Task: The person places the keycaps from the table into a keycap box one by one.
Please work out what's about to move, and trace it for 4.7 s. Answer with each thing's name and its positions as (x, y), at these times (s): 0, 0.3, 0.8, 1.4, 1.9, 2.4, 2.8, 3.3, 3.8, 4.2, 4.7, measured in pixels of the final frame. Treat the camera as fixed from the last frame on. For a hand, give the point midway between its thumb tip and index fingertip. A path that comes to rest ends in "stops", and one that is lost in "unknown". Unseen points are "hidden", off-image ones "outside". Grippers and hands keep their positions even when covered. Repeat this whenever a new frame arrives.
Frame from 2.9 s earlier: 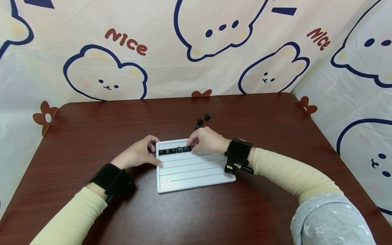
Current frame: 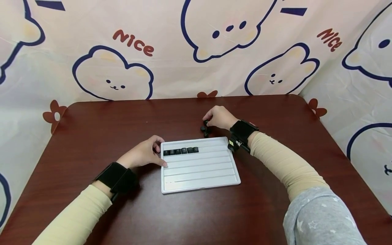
black keycap: (205, 122) (205, 122) (208, 124) (210, 126) (210, 135) (209, 142) (207, 146) (202, 149) stops
right hand: (212, 122) (211, 123) (214, 124) (217, 128) (218, 136) (216, 144) (214, 149) (209, 151) stops

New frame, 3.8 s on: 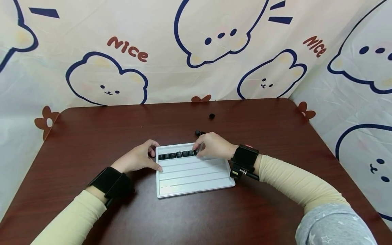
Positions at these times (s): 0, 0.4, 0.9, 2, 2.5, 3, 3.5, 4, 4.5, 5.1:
black keycap: (212, 116) (212, 116) (212, 116) (212, 116) (211, 116) (211, 115) (213, 118) (216, 122) (214, 130) (212, 136)
right hand: (202, 155) (202, 154) (202, 155) (217, 123) (216, 114) (216, 117) (219, 119) (221, 123) (219, 132) (217, 138)

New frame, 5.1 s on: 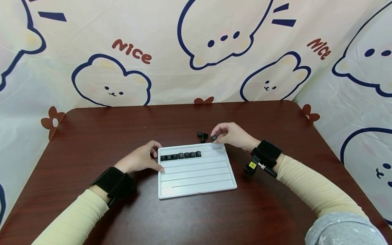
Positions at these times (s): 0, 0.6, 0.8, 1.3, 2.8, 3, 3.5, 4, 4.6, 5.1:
black keycap: (214, 137) (213, 140) (212, 142) (212, 144) (205, 152) stops
right hand: (219, 139) (218, 142) (218, 143) (218, 147) (211, 155) (210, 156) (209, 156) (209, 156) (218, 150) (218, 134)

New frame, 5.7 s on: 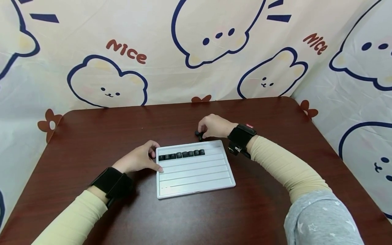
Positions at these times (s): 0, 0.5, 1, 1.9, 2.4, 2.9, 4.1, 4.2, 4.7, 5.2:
black keycap: (202, 133) (202, 133) (205, 132) (210, 133) (211, 137) (210, 139) (209, 146) (209, 147) (208, 150) (207, 152)
right hand: (208, 136) (208, 136) (210, 132) (216, 135) (217, 139) (216, 141) (216, 148) (216, 148) (216, 150) (214, 153)

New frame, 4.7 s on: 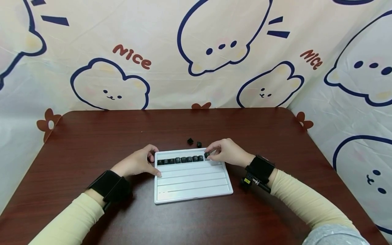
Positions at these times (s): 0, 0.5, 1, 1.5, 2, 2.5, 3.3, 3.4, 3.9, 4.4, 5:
right hand: (215, 156) (213, 159) (212, 159) (212, 159) (213, 159) (216, 158) (213, 148) (211, 147) (206, 145) stops

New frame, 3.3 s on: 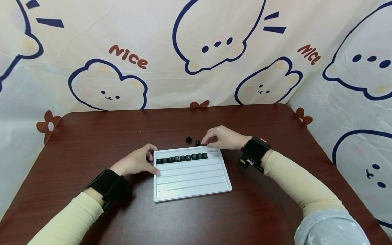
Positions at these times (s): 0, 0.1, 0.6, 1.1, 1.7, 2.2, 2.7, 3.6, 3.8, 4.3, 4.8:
black keycap: (198, 143) (198, 143) (198, 143) (198, 143) (197, 142) (198, 141) (202, 140) (210, 144) (211, 148) (211, 151) (210, 155)
right hand: (211, 146) (210, 145) (204, 143) (204, 144) (203, 144) (203, 143) (208, 141) (215, 146) (216, 149) (217, 153) (216, 156)

